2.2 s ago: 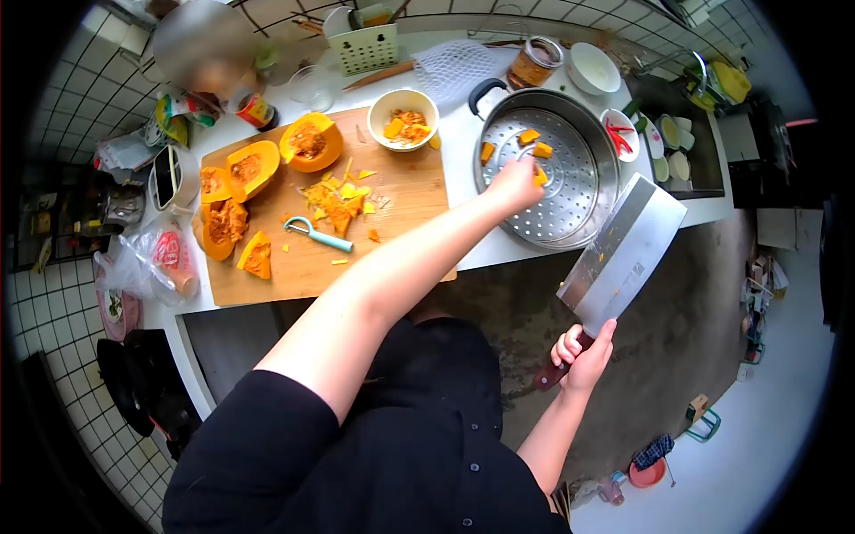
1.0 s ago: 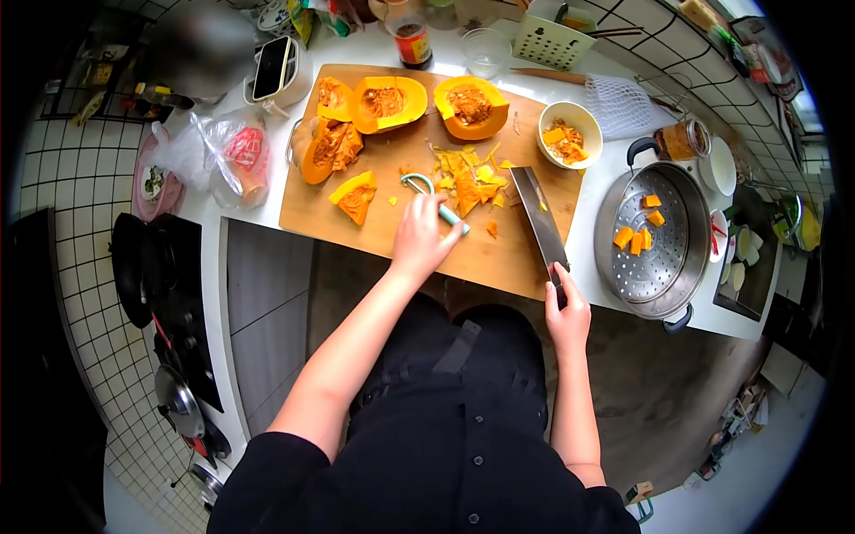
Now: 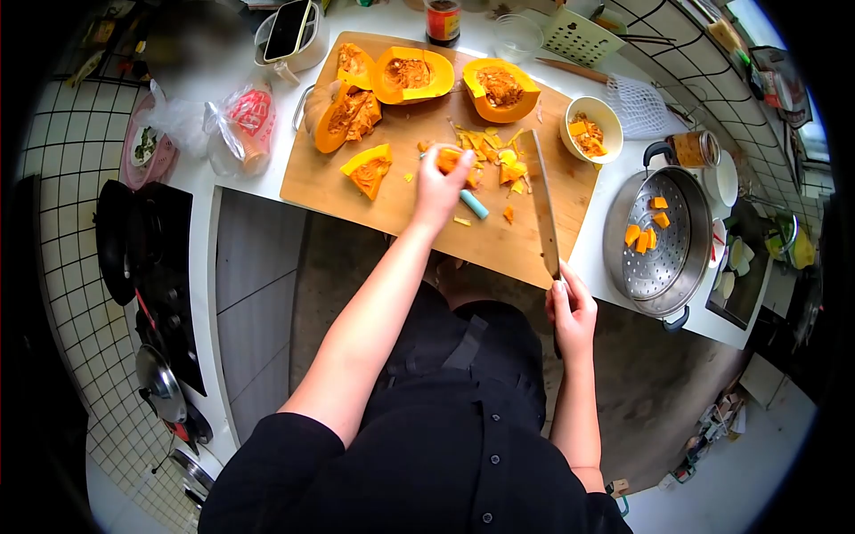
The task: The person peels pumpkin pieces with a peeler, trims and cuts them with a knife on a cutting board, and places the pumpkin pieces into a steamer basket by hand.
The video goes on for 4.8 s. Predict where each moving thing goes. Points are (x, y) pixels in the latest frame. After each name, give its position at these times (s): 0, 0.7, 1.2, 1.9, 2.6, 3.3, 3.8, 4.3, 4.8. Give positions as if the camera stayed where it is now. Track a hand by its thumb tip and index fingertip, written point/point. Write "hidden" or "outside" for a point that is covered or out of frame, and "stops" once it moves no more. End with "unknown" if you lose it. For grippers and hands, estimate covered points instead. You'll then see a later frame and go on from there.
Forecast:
steel cleaver with dark wooden handle: (544, 214) (467, 182) (478, 188) (462, 195) (447, 202) (452, 195) (451, 190) (449, 194) (468, 187)
small pumpkin wedge: (450, 162) (398, 208) (431, 188) stops
left hand: (469, 151)/(462, 150) (396, 214)/(388, 192) (427, 204)/(427, 180) (439, 205)/(424, 188) (437, 209)/(424, 192) stops
right hand: (553, 285)/(556, 259) (496, 233)/(489, 221) (503, 248)/(497, 229) (500, 247)/(491, 252) (487, 256)/(482, 239) (485, 255)/(482, 235) (488, 245)/(479, 235) (481, 249)/(475, 237) (490, 243)/(484, 238)

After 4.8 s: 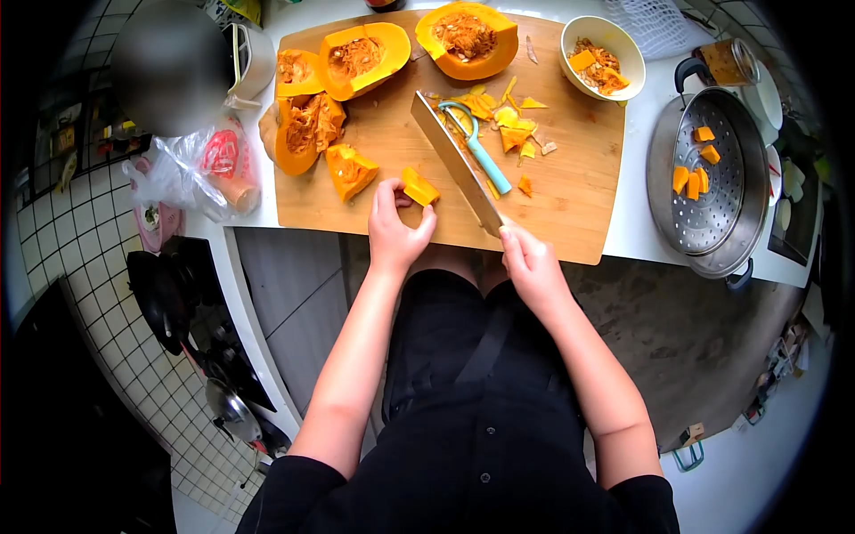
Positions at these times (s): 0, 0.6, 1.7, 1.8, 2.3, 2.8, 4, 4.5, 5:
steel cleaver with dark wooden handle: (461, 170) (454, 200) (590, 216) (590, 212) (589, 204) (584, 194) (563, 157) stops
light teal vegetable peeler: (477, 147) (477, 147) (477, 147) (477, 147) (477, 147) (477, 147) (477, 147) (476, 147) (502, 139)
small pumpkin wedge: (419, 188) (402, 207) (403, 203) (408, 205) (410, 214) (421, 218) (350, 222) (294, 206) (355, 180)
left hand: (428, 206)/(407, 185) (362, 221)/(352, 212) (398, 204)/(394, 178) (413, 217)/(409, 182) (406, 190)/(418, 201) (417, 181)/(434, 192) (345, 187)/(376, 206) (299, 180)/(314, 191) (358, 152)/(380, 164)
right hand: (502, 234)/(497, 225) (530, 269)/(516, 238) (622, 296)/(628, 268) (620, 291)/(627, 264) (615, 273)/(622, 246) (606, 262)/(617, 237) (416, 243)/(421, 191) (400, 209)/(398, 190) (482, 166)/(497, 159)

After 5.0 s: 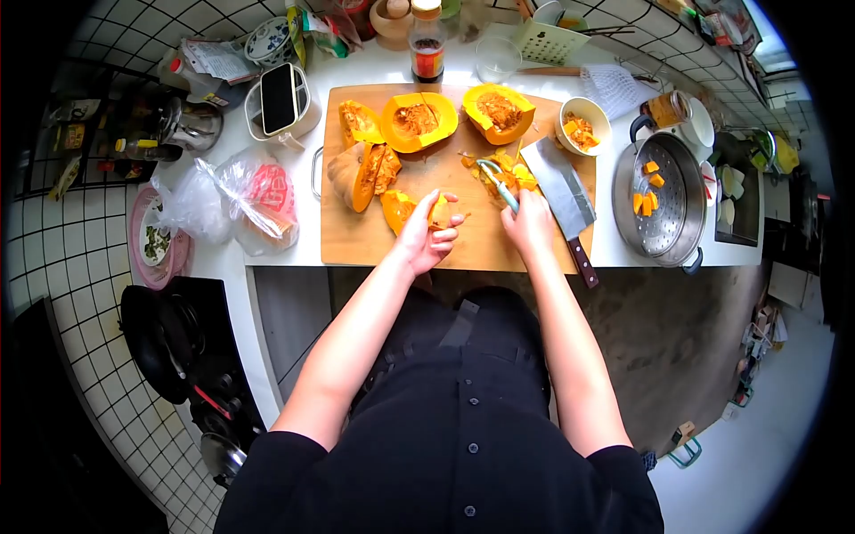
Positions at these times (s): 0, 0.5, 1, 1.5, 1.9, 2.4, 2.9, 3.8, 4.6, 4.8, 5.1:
light teal vegetable peeler: (502, 190) (502, 192) (484, 212) (484, 210) (486, 211) (486, 214) (500, 200) (519, 198) (532, 190) (498, 215) (482, 217)
small pumpkin wedge: (440, 212) (449, 207) (446, 210) (449, 210) (452, 210) (457, 217) (466, 218) (465, 205) (473, 216) stops
left hand: (436, 192)/(453, 202) (453, 191)/(467, 199) (438, 193)/(460, 197) (444, 190)/(477, 211) (437, 185)/(479, 201) (444, 189)/(474, 218) (453, 195)/(453, 242) (479, 218)/(481, 190) (445, 207)/(494, 200) (437, 206)/(485, 206) (436, 202)/(488, 194)
right hand: (509, 207)/(519, 201) (510, 218)/(509, 215) (492, 240)/(494, 234) (487, 242)/(487, 240) (487, 241)/(483, 234) (487, 240)/(490, 230) (509, 226)/(517, 218) (499, 226)/(506, 229) (527, 237)/(516, 239) (495, 262)/(490, 250) (486, 261)/(487, 249)

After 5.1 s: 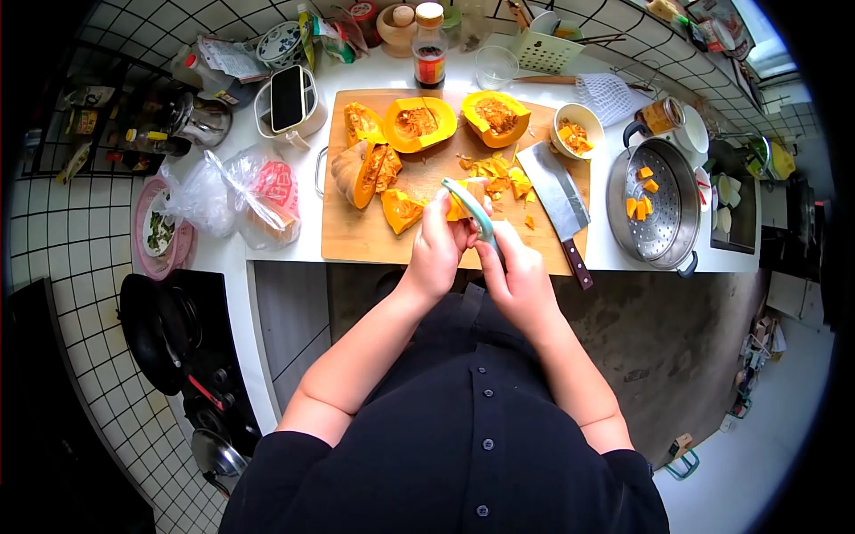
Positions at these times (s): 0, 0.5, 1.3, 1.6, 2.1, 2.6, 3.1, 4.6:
light teal vegetable peeler: (478, 216) (481, 203) (483, 205) (488, 194) (476, 200) (480, 207) stops
left hand: (432, 190)/(482, 185) (444, 193)/(474, 180) (447, 200)/(463, 171) (456, 215)/(462, 185) (464, 216)/(474, 203) (462, 208)/(470, 195) (458, 209)/(467, 196) (456, 212)/(461, 199)
right hand: (478, 245)/(479, 234) (475, 231)/(482, 229) (476, 236)/(484, 238) (478, 229)/(486, 232) (487, 227)/(491, 231) (485, 232)/(495, 239) stops

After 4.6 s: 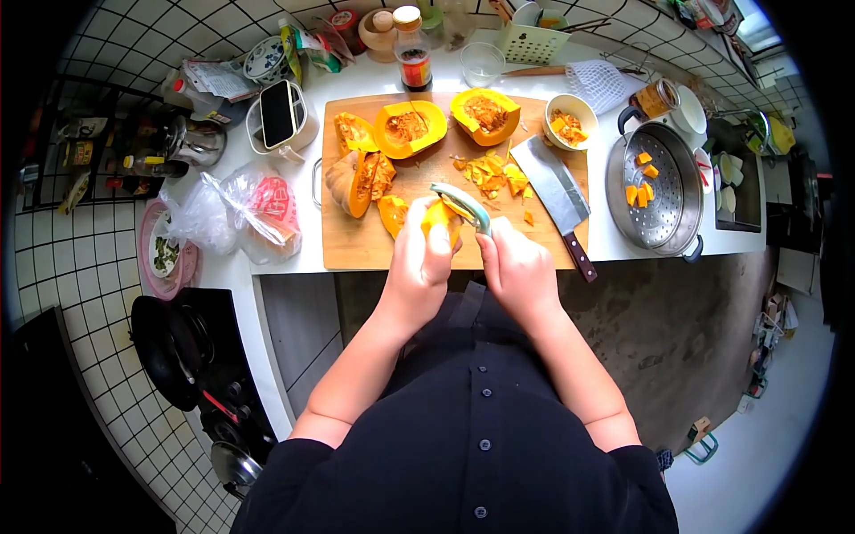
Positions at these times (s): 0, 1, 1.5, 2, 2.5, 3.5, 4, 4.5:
light teal vegetable peeler: (472, 211) (463, 242) (457, 235) (457, 228) (462, 221) (513, 173) (470, 213) (510, 190)
small pumpkin wedge: (442, 220) (439, 235) (437, 227) (436, 222) (445, 231) (435, 217) (434, 207) (438, 202)
left hand: (441, 221)/(448, 206) (417, 208)/(446, 201) (406, 204)/(438, 199) (433, 225)/(444, 195) (437, 220)/(447, 201) (422, 198)/(441, 193) (432, 196)/(446, 193) (443, 201)/(446, 182)
right hand: (477, 238)/(491, 241) (472, 270)/(479, 269) (463, 265)/(476, 267) (463, 257)/(478, 261) (468, 251)/(483, 255) (512, 204)/(517, 207) (475, 240)/(485, 237) (507, 219)/(497, 234)

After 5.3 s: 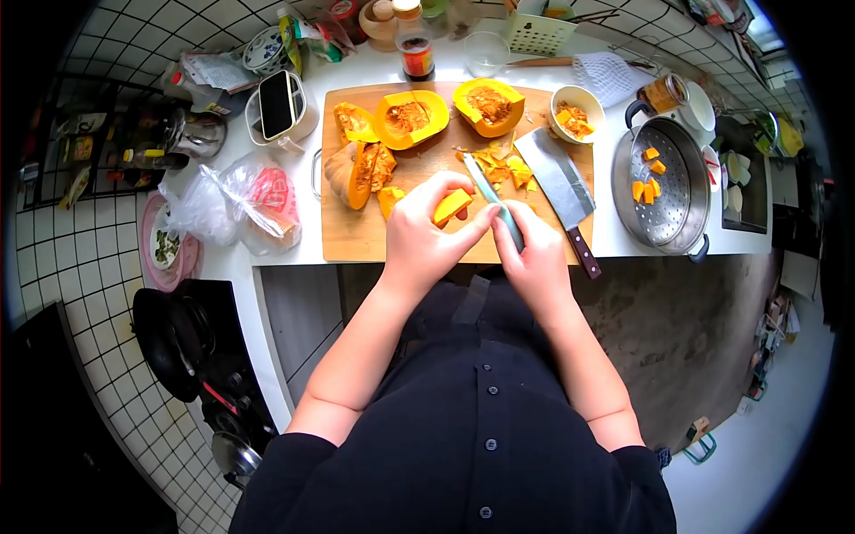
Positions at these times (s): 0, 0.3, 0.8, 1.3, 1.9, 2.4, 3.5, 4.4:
light teal vegetable peeler: (492, 198) (512, 189) (494, 208) (476, 222) (513, 196) (482, 215) (475, 204) (466, 217)
left hand: (484, 210)/(468, 196) (476, 199)/(463, 197) (431, 180)/(451, 187) (435, 189)/(455, 195) (438, 191)/(452, 208) (443, 193)/(453, 208) (432, 191)/(443, 210) (423, 186)/(439, 201)
right hand: (496, 222)/(501, 213) (506, 215)/(512, 211) (494, 232)/(496, 223) (486, 246)/(493, 230) (512, 225)/(514, 219) (487, 239)/(494, 235) (478, 226)/(490, 227) (471, 241)/(481, 236)

